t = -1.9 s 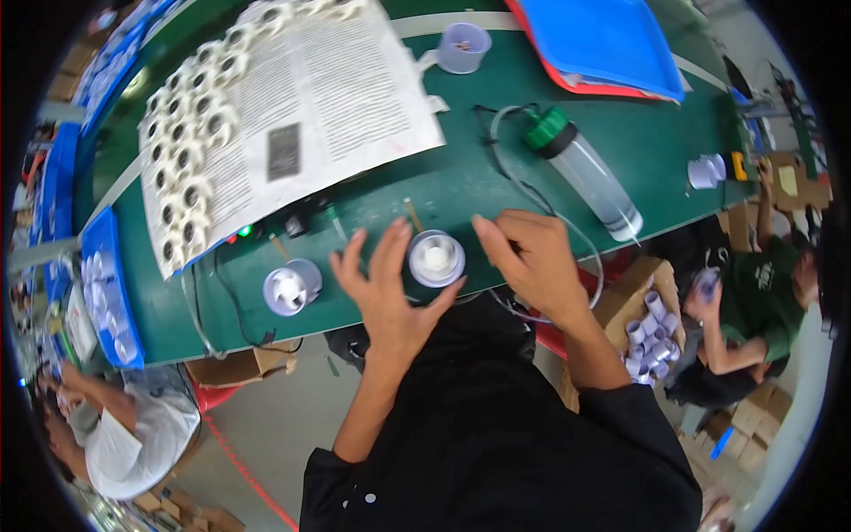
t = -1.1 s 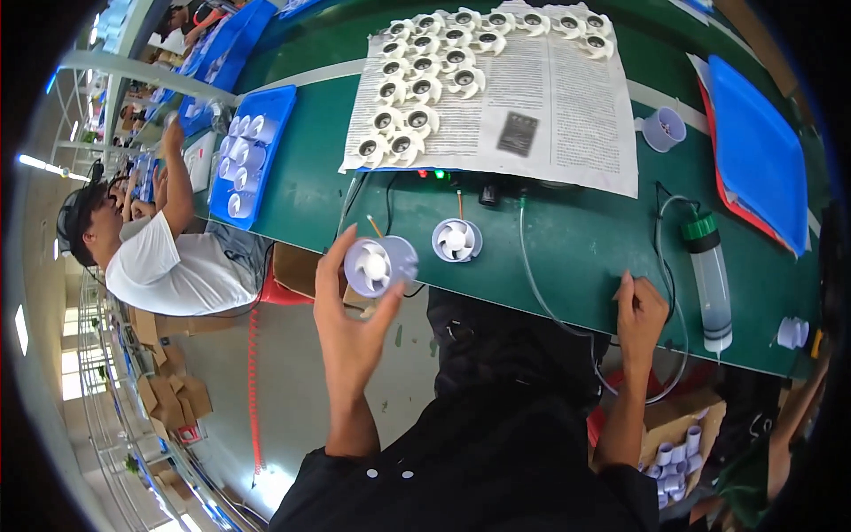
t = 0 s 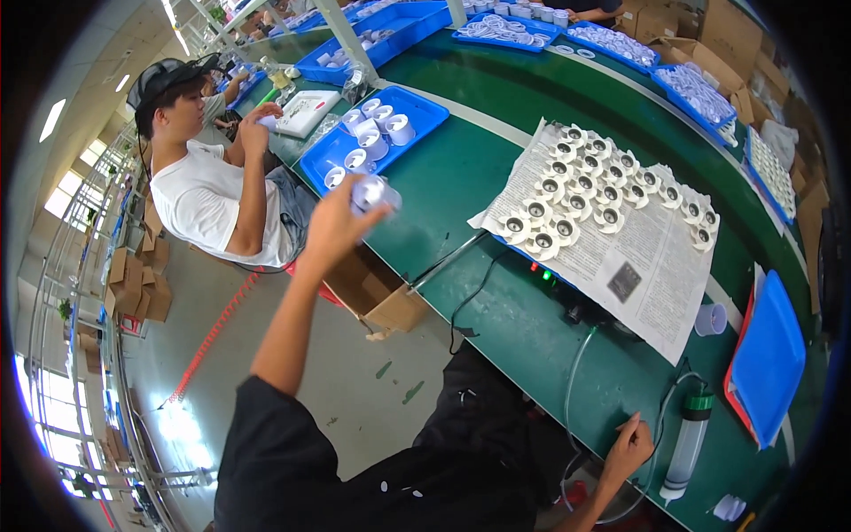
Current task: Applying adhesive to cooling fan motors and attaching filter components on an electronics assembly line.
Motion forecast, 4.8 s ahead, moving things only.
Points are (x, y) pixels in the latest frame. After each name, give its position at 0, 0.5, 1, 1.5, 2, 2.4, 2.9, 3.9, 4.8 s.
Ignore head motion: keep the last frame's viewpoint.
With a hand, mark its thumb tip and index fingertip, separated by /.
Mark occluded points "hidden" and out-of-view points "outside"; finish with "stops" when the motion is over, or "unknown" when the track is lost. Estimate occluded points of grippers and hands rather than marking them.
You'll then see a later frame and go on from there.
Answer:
lavender fan housing with white blades: (380, 201) (355, 164) (343, 152) hidden hidden hidden hidden hidden hidden
lavender fan housing with white blades: (367, 194) (347, 158) (331, 142) hidden hidden hidden hidden hidden hidden
lavender fan motor housing: (726, 507) (726, 507) (726, 507) (726, 507) (726, 507) (726, 507) (724, 485) (630, 388) (588, 404)
lavender fan motor housing: (737, 509) (737, 509) (737, 509) (737, 509) (737, 509) (737, 509) (740, 490) hidden (641, 431)
left hand: (387, 209)/(361, 180) (363, 173)/(339, 154) (350, 161)/(338, 136) (377, 156)/(370, 130) (535, 353)/(514, 371) (539, 335)/(522, 353) (558, 314)/(541, 317) (604, 393)/(630, 340) (578, 428)/(605, 378)
right hand: (637, 414)/(624, 433) (637, 416)/(623, 434) (639, 416)/(624, 434) (623, 420)/(617, 433) (617, 406)/(609, 419) (726, 477)/(742, 476) (733, 484)/(735, 486) (614, 390)/(641, 380) (609, 443)/(653, 431)

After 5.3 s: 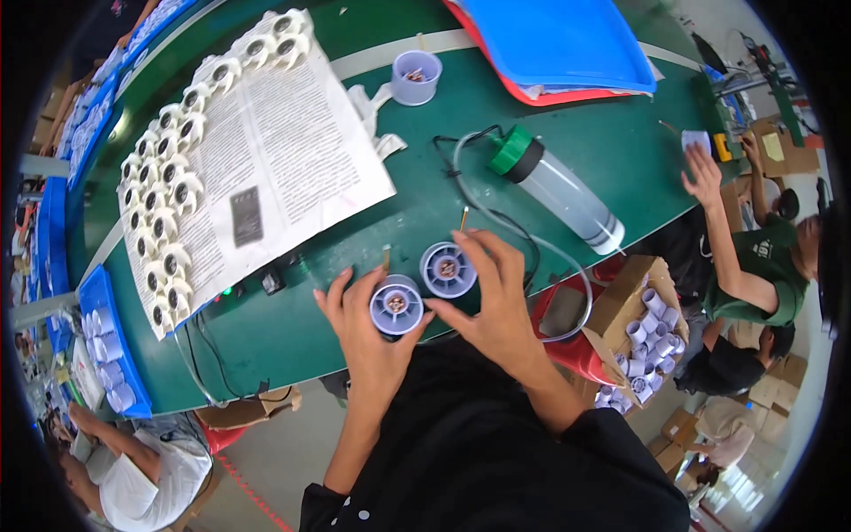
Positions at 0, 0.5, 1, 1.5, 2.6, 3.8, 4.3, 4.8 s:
lavender fan motor housing: (396, 307) (399, 307) (411, 304) (418, 300) (414, 301) (411, 300) stops
glue syringe with green cap: (558, 190) (558, 190) (540, 174) (639, 223) (517, 255) (510, 260) (629, 243) (586, 239)
left hand: (428, 316)/(379, 270) (405, 333)/(380, 286) (433, 323)/(395, 272) (437, 315)/(408, 270) (440, 314)/(406, 270) (439, 312)/(403, 268) (443, 328)/(399, 273) (464, 305)/(439, 265)
right hand: (435, 303)/(458, 236) (451, 321)/(451, 245) (537, 202)/(549, 142) (729, 318)/(701, 109) (649, 357)/(528, 104) (640, 334)/(513, 132) (753, 324)/(703, 141) (714, 297)/(636, 137)

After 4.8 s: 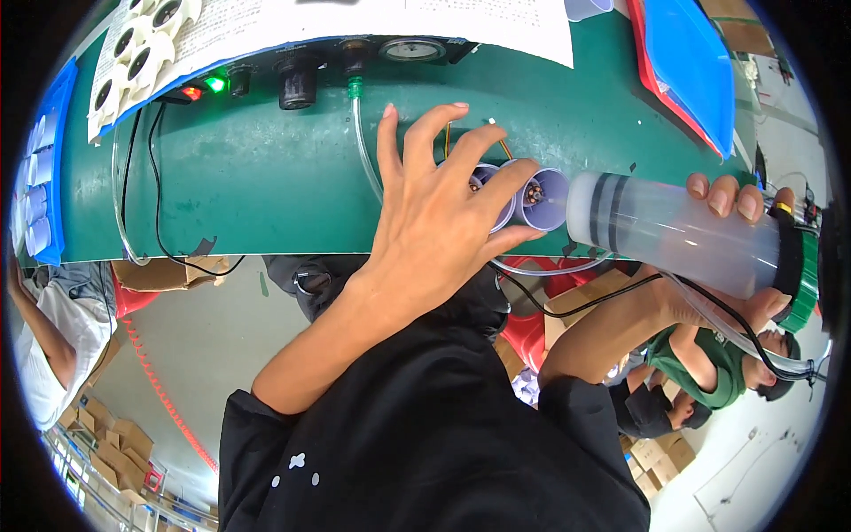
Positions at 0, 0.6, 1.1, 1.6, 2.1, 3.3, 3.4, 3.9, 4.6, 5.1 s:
lavender fan motor housing: (489, 196) (489, 196) (489, 196) (489, 196) (461, 196) (492, 181) (488, 183) (487, 188) stops
lavender fan motor housing: (541, 198) (542, 199) (543, 199) (528, 193) (513, 188) (543, 200) stops
glue syringe with green cap: (687, 237) (681, 235) (680, 239) (709, 246) (795, 320) (639, 158) (640, 165) (645, 192) (642, 197) (664, 220)
right hand: (774, 344)/(778, 198) (777, 342)/(777, 201) (773, 339)/(773, 191) (765, 359)/(776, 219) (803, 264)/(822, 250) (604, 146)/(642, 126) (605, 153)/(639, 139) (619, 167)/(650, 141) (625, 174)/(648, 150) (713, 148)/(724, 131)

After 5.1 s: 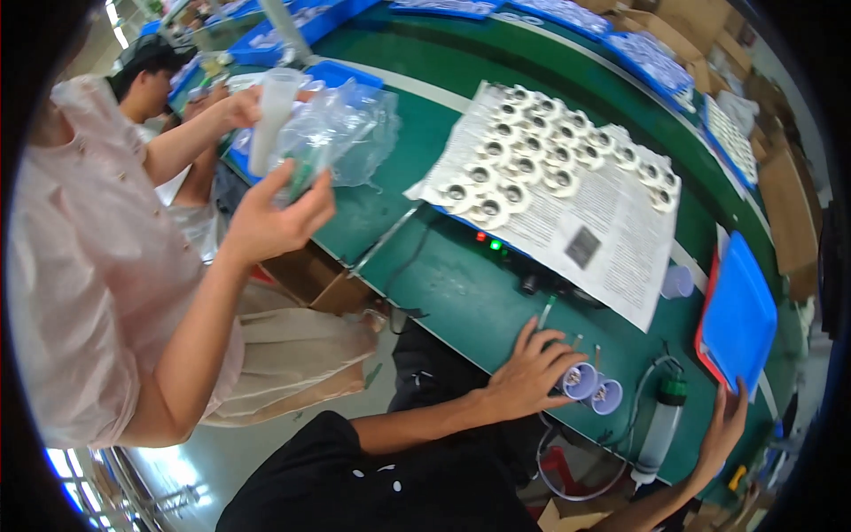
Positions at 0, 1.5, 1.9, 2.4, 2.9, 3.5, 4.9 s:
lavender fan motor housing: (577, 380) (576, 374) (567, 377) (564, 373) (509, 332) (491, 308) (491, 308)
lavender fan motor housing: (604, 395) (604, 395) (604, 395) (604, 395) (604, 395) (595, 393) (570, 382)
white fan impeller: hidden (643, 355) (579, 376) (573, 371) (509, 330) (491, 307) (491, 307)
left hand: (568, 398)/(581, 354) (567, 393)/(580, 353) (556, 396)/(575, 355) (551, 392)/(571, 351) (517, 355)/(513, 302) (553, 390)/(563, 344) (559, 399)/(572, 357)
right hand: (723, 390)/(738, 378) (650, 365)/(649, 363) (587, 374)/(588, 377) (593, 373)/(595, 383) (640, 380)/(639, 385) (585, 391)/(616, 369) (567, 193)/(563, 183)

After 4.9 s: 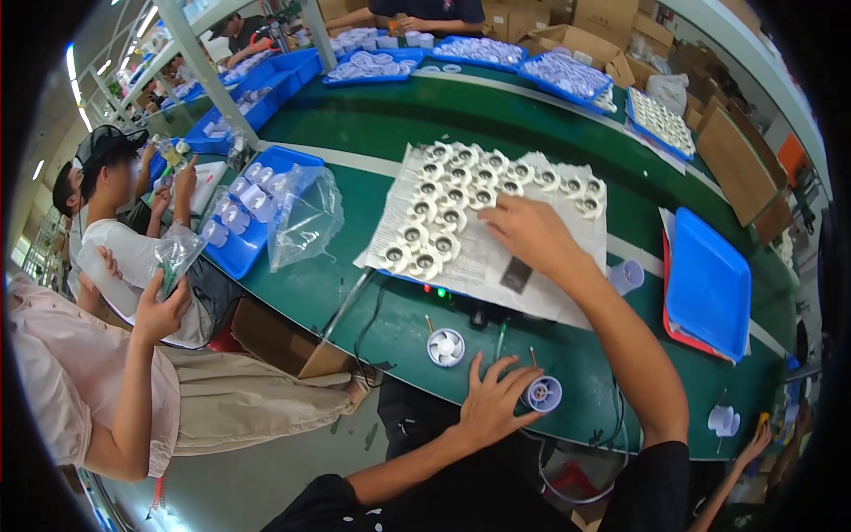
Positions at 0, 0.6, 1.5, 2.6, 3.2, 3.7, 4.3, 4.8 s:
lavender fan motor housing: (541, 394) (542, 391) (511, 381) (547, 390) stops
white fan impeller: (483, 198) (472, 201) hidden hidden hidden (503, 213) (535, 237) (586, 346)
left hand: (539, 413)/(538, 372) (538, 408)/(538, 367) (509, 400)/(510, 360) (544, 410)/(549, 363) (541, 411)/(545, 368) stops
right hand: (493, 227)/(488, 219) (485, 216)/(483, 212) (434, 225)/(442, 226) (512, 227)/(504, 217) (521, 238)/(513, 228) (519, 236)/(515, 230) (557, 260)/(549, 252) (598, 365)/(597, 362)

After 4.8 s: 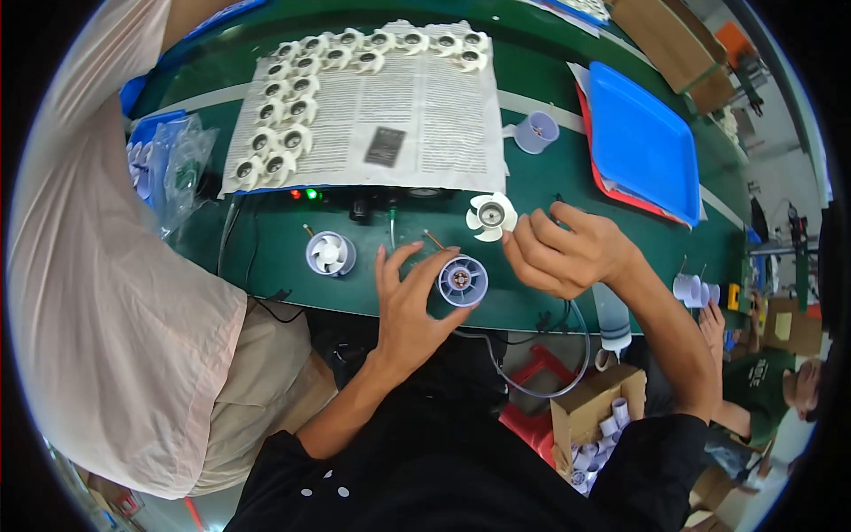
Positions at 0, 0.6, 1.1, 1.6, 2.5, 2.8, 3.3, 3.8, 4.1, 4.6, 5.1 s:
white fan impeller: (491, 215) (469, 276) (467, 275) (465, 279) (466, 276) stops
right hand: (520, 239)/(516, 235) (489, 263)/(494, 259) (492, 249)/(505, 260) (471, 272)/(487, 274) (477, 283)/(480, 277) (478, 282)/(481, 277) (480, 282)/(482, 276) (481, 283)/(483, 279) (481, 284)/(483, 278) (482, 282)/(483, 277) (493, 281)/(495, 275)

